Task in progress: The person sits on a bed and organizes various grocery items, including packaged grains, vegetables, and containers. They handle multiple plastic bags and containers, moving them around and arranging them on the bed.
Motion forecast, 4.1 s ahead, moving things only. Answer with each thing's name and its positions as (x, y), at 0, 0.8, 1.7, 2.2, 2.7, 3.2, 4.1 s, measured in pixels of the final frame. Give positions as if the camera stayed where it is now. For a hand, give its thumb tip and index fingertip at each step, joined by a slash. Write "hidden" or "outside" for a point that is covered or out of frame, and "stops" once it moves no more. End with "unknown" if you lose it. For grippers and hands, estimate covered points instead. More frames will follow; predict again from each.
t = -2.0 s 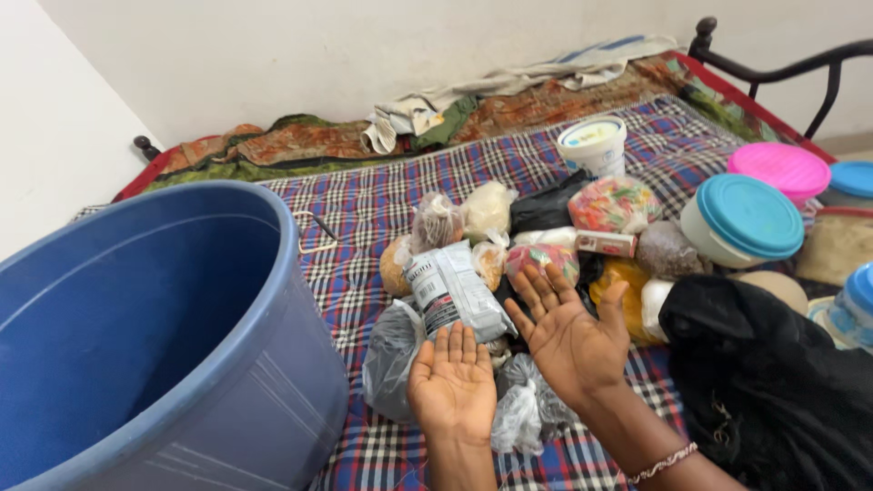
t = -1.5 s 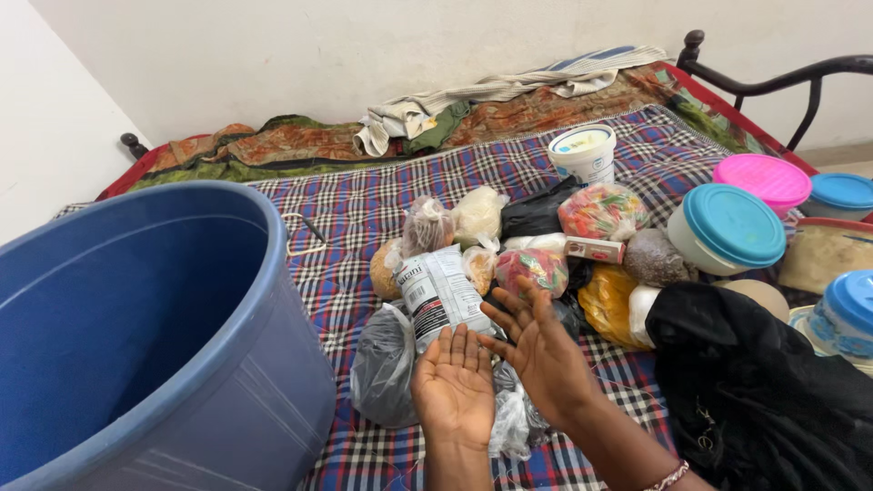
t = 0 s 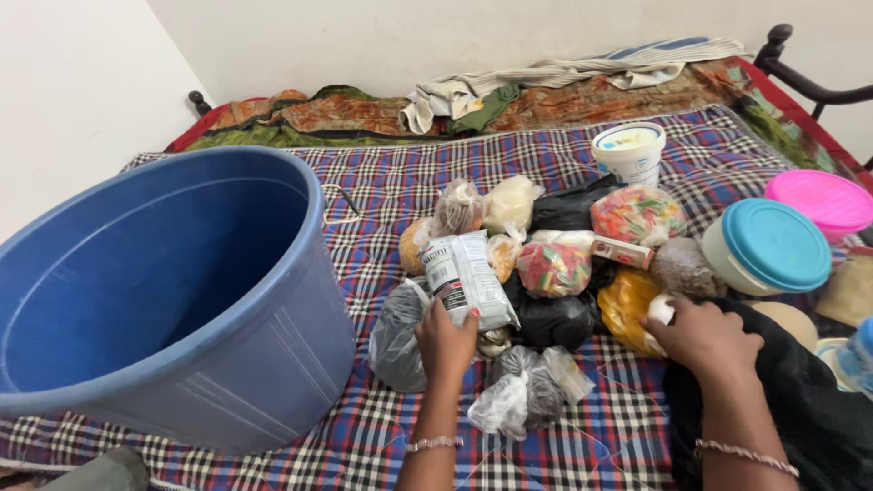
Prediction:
white Karani food packet: (467, 278) (459, 308) (456, 326) (487, 330) (511, 333) (526, 337) (436, 312)
black cloth: (791, 402) (724, 421) (679, 420) stops
left hand: (475, 312)/(434, 295) (466, 348)/(459, 348) (394, 319)/(392, 322) (446, 308)/(455, 314) (498, 339)/(484, 321) (493, 345)/(474, 287) (432, 315)/(402, 295)
right hand: (641, 323)/(670, 307) (598, 311)/(583, 278) (495, 341)/(496, 322) (548, 293)/(548, 286) (556, 293)/(545, 292) (584, 286)/(570, 294) (539, 384)/(552, 321)

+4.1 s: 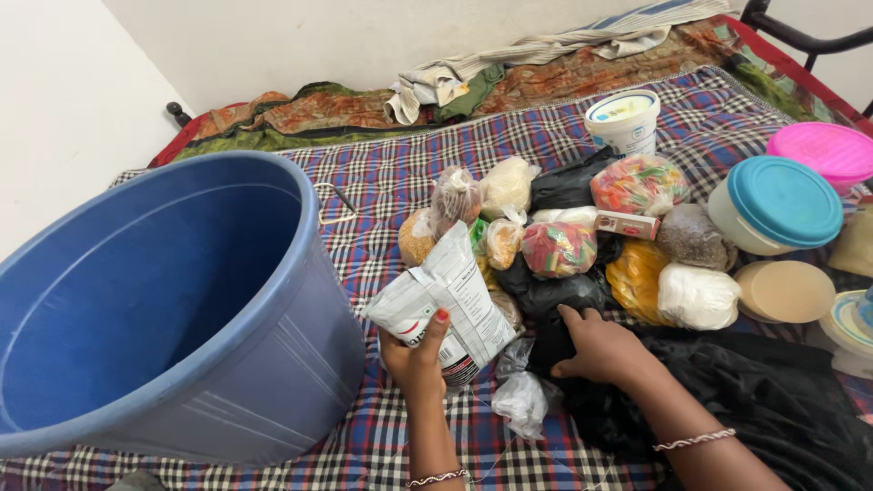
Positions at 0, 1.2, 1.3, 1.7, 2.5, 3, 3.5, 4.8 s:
white Karani food packet: (447, 311) (503, 330) (495, 322) (507, 329) (528, 324) (531, 342) (452, 309) (489, 310)
black cloth: (709, 402) (739, 411) (733, 404) (717, 406) (725, 424) (740, 421) (700, 410) (713, 421)
left hand: (443, 314)/(409, 295) (530, 341)/(494, 313) (518, 340)/(477, 311) (530, 336)/(489, 315) (555, 337)/(507, 316) (558, 344)/(517, 324) (437, 323)/(424, 309) (505, 325)/(477, 311)
right hand: (559, 374)/(566, 308) (560, 326)/(557, 290) (541, 347)/(542, 303) (573, 322)/(575, 296) (600, 309)/(603, 286) (583, 316)/(577, 292) (508, 405)/(484, 369) (528, 349)/(516, 336)

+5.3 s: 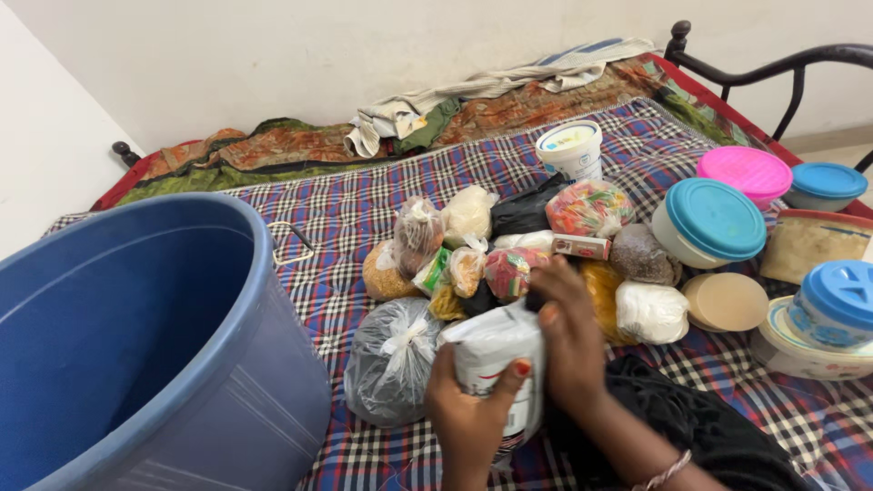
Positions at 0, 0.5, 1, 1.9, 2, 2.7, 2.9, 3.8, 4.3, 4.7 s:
white Karani food packet: (495, 359) (487, 356) (489, 358) (464, 345) (457, 340) (475, 369) (459, 368) (435, 364) (430, 350) (403, 367)
black cloth: (668, 423) (668, 420) (668, 415) (640, 409) (642, 413) (650, 420) (651, 418) (633, 414) (632, 411) (618, 420)
left hand: (525, 362)/(484, 344) (521, 361)/(467, 344) (498, 357)/(473, 338) (423, 359)/(449, 333) (405, 371)/(443, 329) (436, 383)/(446, 361) (401, 384)/(445, 342) (368, 376)/(418, 332) (357, 378)/(411, 334) (322, 386)/(354, 343)
right hand: (551, 307)/(536, 280) (536, 325)/(528, 290) (537, 311)/(536, 284) (505, 370)/(490, 359) (475, 395)/(456, 375) (519, 340)/(502, 314) (501, 364)/(480, 338) (468, 374)/(449, 363) (453, 404)/(430, 386) (443, 424)/(458, 329)

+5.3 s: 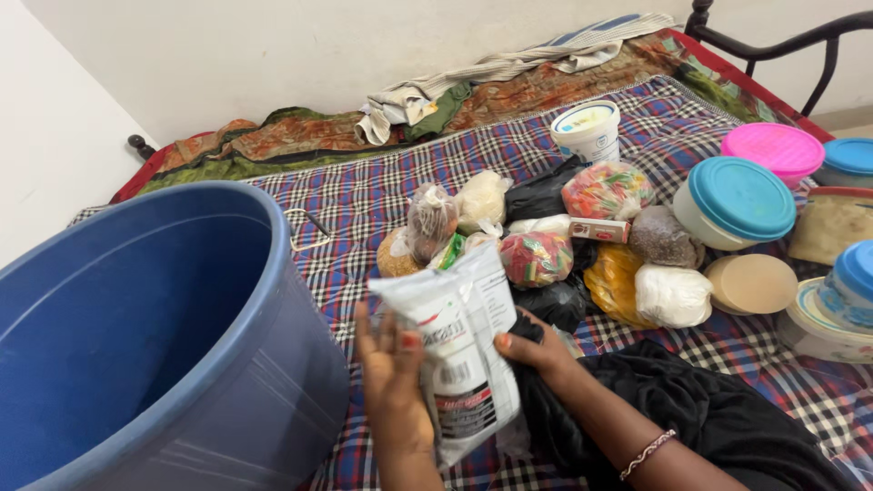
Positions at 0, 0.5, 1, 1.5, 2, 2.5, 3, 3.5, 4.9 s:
white Karani food packet: (457, 348) (480, 320) (482, 328) (450, 311) (535, 333) (425, 307) (522, 323) (414, 308) (486, 340)
black cloth: (675, 409) (669, 406) (638, 405) (643, 400) (680, 410) (650, 399) (668, 412) (597, 383) (564, 408)
left hand: (408, 339)/(363, 308) (498, 348)/(459, 307) (499, 350)/(459, 309) (474, 344)/(444, 307) (559, 379)/(515, 311) (431, 331)/(425, 312) (543, 349)/(491, 301) (430, 335)/(419, 317) (485, 347)/(468, 317)
right hand: (503, 340)/(485, 319) (560, 272)/(548, 293) (547, 276)/(566, 277) (503, 368)/(479, 328) (577, 274)/(585, 226) (475, 383)/(456, 338) (565, 282)/(556, 243) (445, 380)/(433, 333) (534, 270)/(513, 252)

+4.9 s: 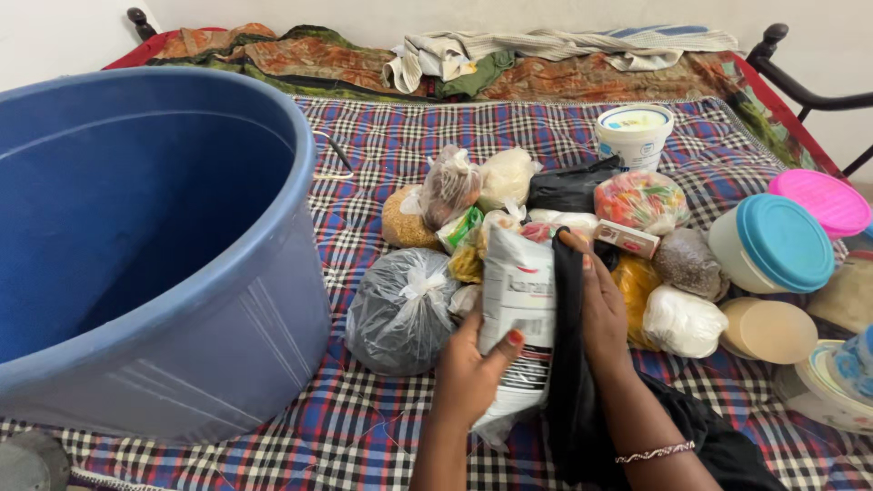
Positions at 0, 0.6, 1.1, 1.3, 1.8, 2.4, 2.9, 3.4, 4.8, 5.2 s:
white Karani food packet: (521, 322) (478, 301) (504, 273) (497, 269) (468, 256) (468, 249) (466, 254) (449, 258) (417, 270) (464, 301)
black cloth: (587, 409) (594, 420) (620, 422) (604, 418) (555, 391) (570, 389) (530, 394) (547, 420) (535, 433) (557, 396)
left hand: (523, 330)/(503, 294) (459, 299)/(464, 282) (544, 328)/(506, 289) (507, 313)/(501, 289) (457, 306)/(480, 289) (453, 295)/(478, 284) (438, 298)/(463, 287) (420, 296)/(444, 282) (414, 299)/(435, 295) (452, 304)/(440, 278)
right hand: (589, 261)/(565, 237) (537, 310)/(522, 274) (547, 322)/(549, 280) (562, 306)/(551, 288) (602, 409)/(596, 358) (632, 462)/(616, 413) (572, 400)/(579, 359) (605, 453)/(613, 434) (500, 412)/(494, 299) (563, 316)/(550, 296)

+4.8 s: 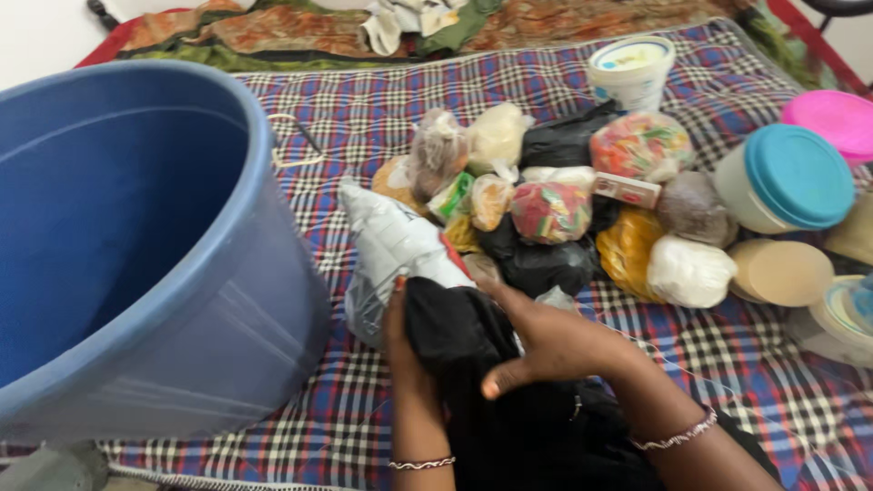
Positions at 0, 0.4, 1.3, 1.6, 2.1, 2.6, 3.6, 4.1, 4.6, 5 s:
white Karani food packet: (398, 254) (427, 281) (438, 354) (453, 324) (441, 293) (459, 338) (337, 355) (356, 368) (343, 375) (343, 375)
black cloth: (525, 409) (553, 368) (531, 381) (552, 395) (546, 388) (560, 377) (543, 383) (560, 412) (600, 403) (581, 395)
knotted grey plastic bag: (362, 311) (362, 311) (362, 311) (362, 311) (362, 311) (362, 311) (410, 277) (479, 315) (504, 339) (464, 260)
left hand: (396, 283)/(420, 276) (432, 286)/(422, 259) (450, 310)/(473, 281) (453, 305)/(476, 275) (441, 302)/(462, 271) (434, 318)/(450, 283) (341, 336)/(318, 291) (386, 349)/(345, 312) (506, 319)/(448, 287) (489, 277)/(443, 245)
right hand: (482, 393)/(472, 278) (552, 287)/(539, 267) (482, 312)/(462, 258) (508, 291)/(471, 259) (440, 343)/(419, 320) (530, 253)/(533, 250) (459, 296)/(454, 278) (570, 267)/(549, 245) (665, 241)/(667, 234) (485, 268)/(475, 244)

